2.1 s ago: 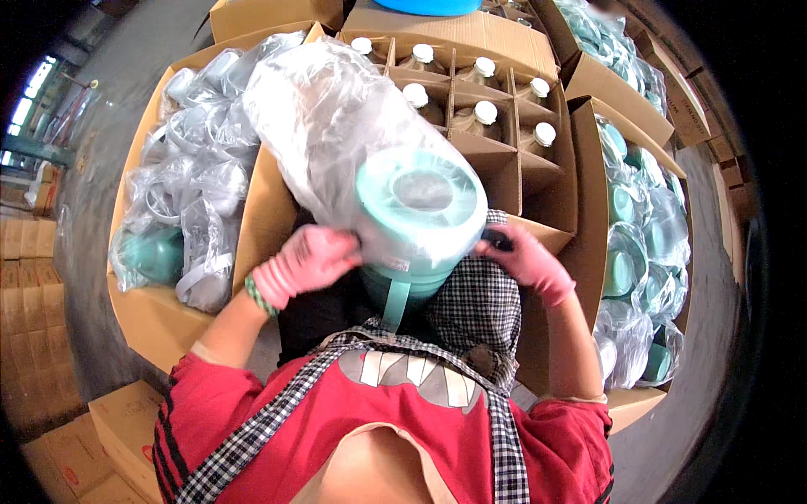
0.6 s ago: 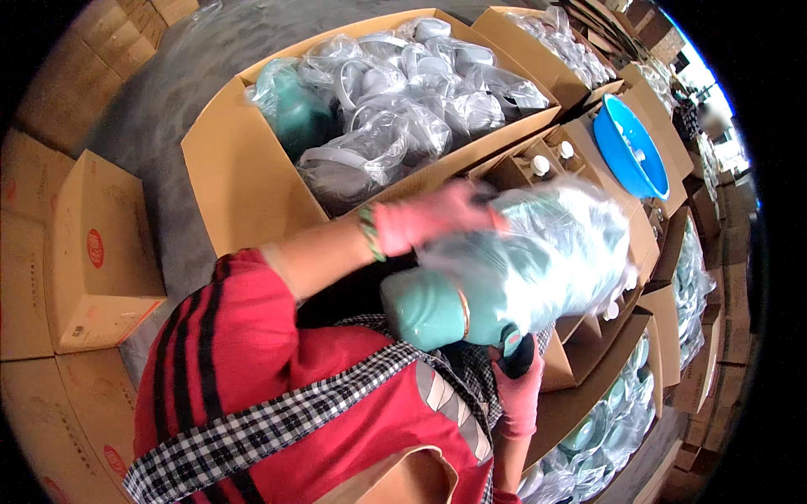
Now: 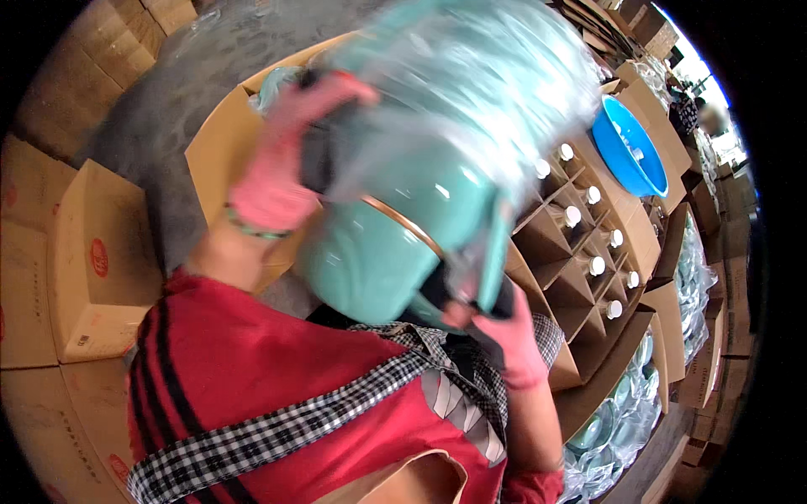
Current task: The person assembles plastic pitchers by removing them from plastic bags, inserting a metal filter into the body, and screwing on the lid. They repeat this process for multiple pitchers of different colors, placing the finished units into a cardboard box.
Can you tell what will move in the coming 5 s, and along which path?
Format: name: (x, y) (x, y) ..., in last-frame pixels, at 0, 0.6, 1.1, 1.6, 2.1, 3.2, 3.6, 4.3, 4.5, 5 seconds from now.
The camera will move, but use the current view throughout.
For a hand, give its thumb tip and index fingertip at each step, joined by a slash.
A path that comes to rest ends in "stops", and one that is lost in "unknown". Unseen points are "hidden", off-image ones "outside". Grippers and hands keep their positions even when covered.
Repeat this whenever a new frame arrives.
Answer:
teal plastic pitcher: (422, 157) (296, 130) (288, 118) (323, 89) (309, 133) (308, 125) stops
clear plastic bag: (460, 94) (313, 99) (318, 100) (327, 112) (305, 147) hidden hidden hidden hidden hidden
grey plastic pitcher: (362, 174) (362, 174) (362, 174) (362, 174) (362, 174) (499, 266) (450, 291) (569, 265) (644, 274) (627, 311)
clear plastic bag: (371, 163) (371, 163) (371, 163) (371, 163) (371, 163) (462, 196) (344, 197) (383, 189) (442, 192) (441, 207)
round grey screw lid: hidden hidden hidden hidden hidden hidden (352, 196) (511, 142) (581, 186) (681, 288)
left hand: (373, 171)/(375, 106) (233, 61)/(258, 58) (193, 108)/(222, 73) (323, 3)/(321, 10) (295, 129)/(303, 102) (564, 391)/(577, 375) (394, 179)/(394, 151) (394, 96)/(387, 73) (489, 200)/(506, 187) (498, 320)/(494, 308)
right hand: (462, 317)/(463, 289) (340, 181)/(317, 181) (340, 147)/(318, 155) (544, 286)/(527, 281) (501, 296)/(489, 299) (547, 354)/(562, 323) (567, 432)/(576, 400) (609, 321)/(616, 305) (660, 329)/(651, 330) (638, 359)/(633, 355)

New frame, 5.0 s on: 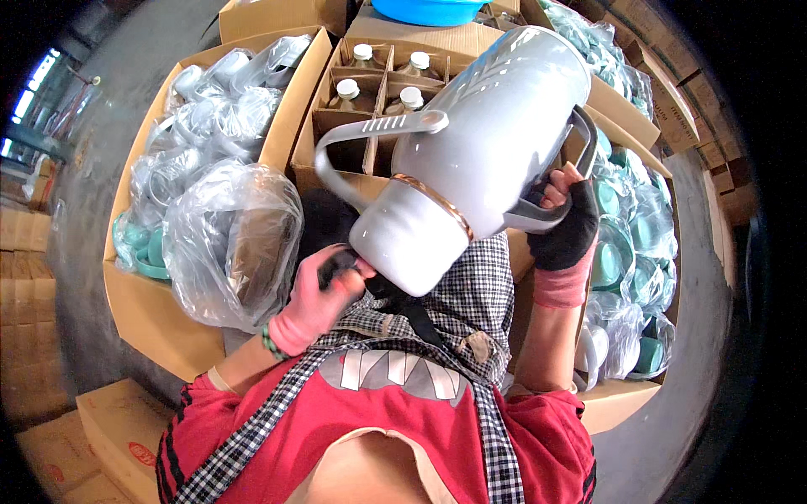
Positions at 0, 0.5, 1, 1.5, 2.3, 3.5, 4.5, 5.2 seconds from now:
grey plastic pitcher: (479, 151) (526, 165) (520, 152) (528, 158) (383, 199) (405, 222) (417, 221) (408, 219)
round grey screw lid: (549, 57) (623, 83) (621, 57) (510, 77) (395, 123) (436, 146) (439, 147) (426, 64)
left hand: (365, 281)/(362, 268) (415, 297)/(403, 229) (410, 345)/(416, 277) (385, 258)/(362, 195) (353, 279)/(348, 257) (359, 118)/(383, 110) (402, 158)/(392, 108) (416, 135)/(370, 77)
right hand: (572, 174)/(561, 174) (553, 208)/(542, 221) (578, 204)/(549, 227) (538, 255)/(516, 233) (368, 310)/(369, 284) (492, 146)/(483, 133) (523, 129)/(482, 121) (477, 87)/(437, 121)

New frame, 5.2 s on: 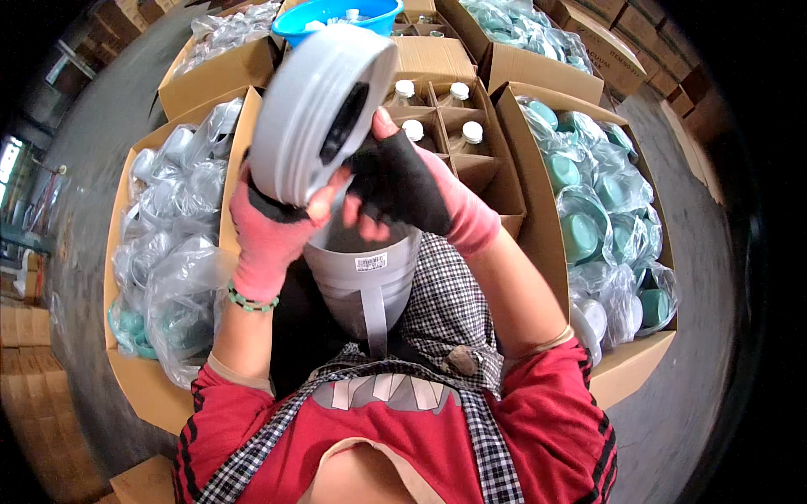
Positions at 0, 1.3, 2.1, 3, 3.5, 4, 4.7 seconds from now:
grey plastic pitcher: (366, 271) (366, 271) (366, 271) (365, 251) (364, 258) (359, 247) (357, 250)
round grey screw lid: (322, 113) (292, 147) (183, 179) (244, 229) (285, 149) (357, 169) (351, 178)
shiny metallic liner: (469, 142) (481, 130) (281, 97) (353, 184) (368, 204) hidden hidden
left hand: (329, 188)/(278, 142) (284, 179)/(300, 172) (248, 130)/(242, 133) (282, 186)/(298, 171) (245, 153)/(244, 134) (342, 205)/(307, 149) (306, 159)/(325, 157)
right hand: (373, 119)/(353, 161) (488, 112)/(508, 100) (373, 137)/(369, 135) (396, 203)/(367, 168) (393, 131)/(362, 137) (414, 146)/(396, 143) (400, 157)/(388, 158)

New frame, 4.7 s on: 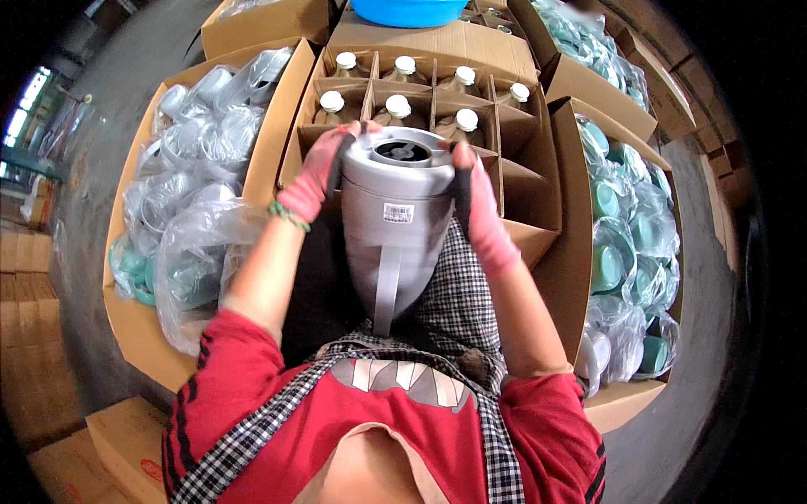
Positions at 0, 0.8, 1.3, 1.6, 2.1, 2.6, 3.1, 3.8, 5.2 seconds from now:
grey plastic pitcher: (395, 233) (400, 242) (399, 249) (397, 245) (401, 265) (395, 255) (394, 253) (396, 257) (383, 266)
round grey screw lid: (401, 156) (410, 167) (408, 173) (406, 171) (416, 177) (409, 180) (407, 183) (439, 218) (395, 207)
left hand: (357, 127)/(378, 128) (342, 127)/(355, 128) (376, 169)/(371, 146) (372, 160)/(368, 144) (439, 191)/(411, 178) (394, 178)/(381, 182) (379, 184)/(374, 185) (372, 159)/(394, 179) (290, 269)/(281, 253)
right hand: (458, 147)/(442, 145) (481, 143)/(462, 143) (468, 131)/(438, 137) (481, 139)/(453, 145) (463, 130)/(437, 135) (464, 155)/(442, 154) (455, 170)/(435, 164) (416, 202)/(434, 208) (398, 258)/(395, 231)

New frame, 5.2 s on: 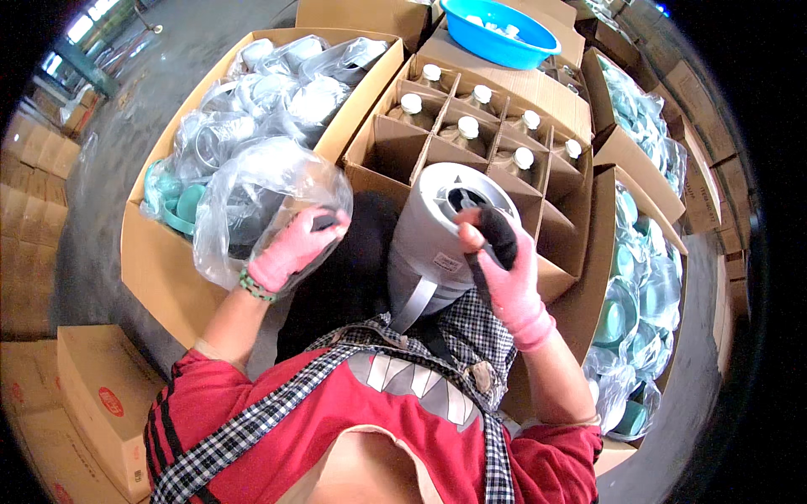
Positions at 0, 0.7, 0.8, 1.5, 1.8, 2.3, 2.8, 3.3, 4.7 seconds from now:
grey plastic pitcher: (439, 252) (449, 251) (449, 251) (449, 251) (449, 251) (447, 243) (431, 187) (466, 222) (473, 191)
clear plastic bag: (267, 212) (290, 180) (313, 171) (431, 111) (432, 198) (422, 199) (438, 107) (479, 187) (420, 165)
round grey screw lid: (467, 204) (477, 205) (477, 205) (477, 205) (477, 205) (476, 200) (535, 69) (571, 170) (558, 215)
left hand: (344, 232)/(336, 216) (370, 219)/(358, 200) (400, 236)/(391, 209) (419, 134)/(408, 106) (352, 233)/(372, 225) (424, 305)/(424, 290) (277, 113)/(299, 118) (318, 217)/(319, 198) (332, 199)/(323, 152)
right hand: (464, 243)/(468, 221) (437, 253)/(433, 229) (441, 251)/(433, 225) (509, 213)/(506, 208) (500, 287)/(498, 270) (479, 245)/(480, 245) (433, 302)/(443, 268) (437, 332)/(439, 315) (623, 341)/(646, 337)

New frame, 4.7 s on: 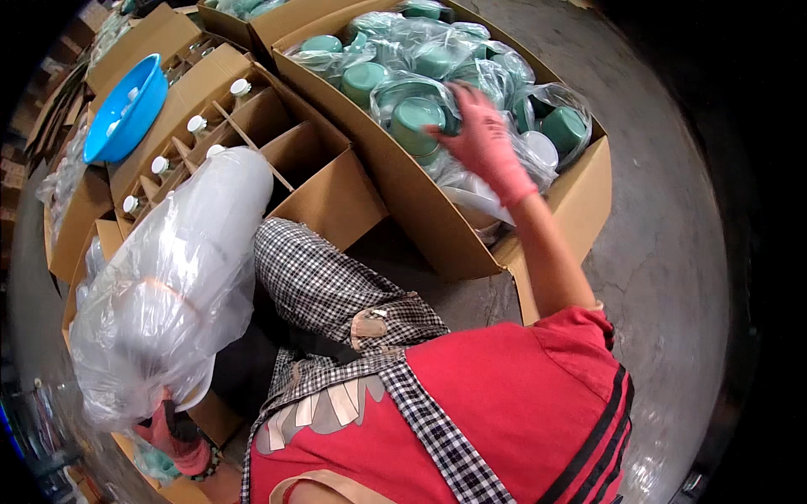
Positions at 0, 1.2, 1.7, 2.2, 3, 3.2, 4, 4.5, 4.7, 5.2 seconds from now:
grey plastic pitcher: (183, 271) (281, 151) (252, 239) (235, 260) (259, 263) (251, 271) (250, 246) (183, 186) (141, 80) (590, 89)
clear plastic bag: (164, 296) (226, 167) (188, 265) (194, 280) (231, 277) (223, 287) (218, 265) (155, 184) (131, 73) (583, 73)
round grey screw lid: (240, 174) (489, 147) (391, 182) (377, 190) (382, 185) (373, 191) (386, 180) (387, 181) hidden hidden
bagged teal pitcher: (561, 129) (561, 129) (564, 124) (555, 122) (564, 119) (559, 118) (562, 125) (677, 165) (700, 244) (677, 307)
left hand: (158, 393)/(128, 383) (81, 210)/(78, 177) (136, 215)/(139, 211) (96, 425)/(95, 435) (148, 370)/(140, 360) (152, 400)/(141, 387) (140, 328)/(120, 295) (46, 289)/(36, 219) unknown
right hand: (432, 123)/(445, 88) (542, 131)/(534, 141) (529, 100)/(534, 108) (518, 109)/(521, 115) (555, 112)/(556, 118) (525, 111)/(535, 124) (573, 97)/(566, 107) unknown

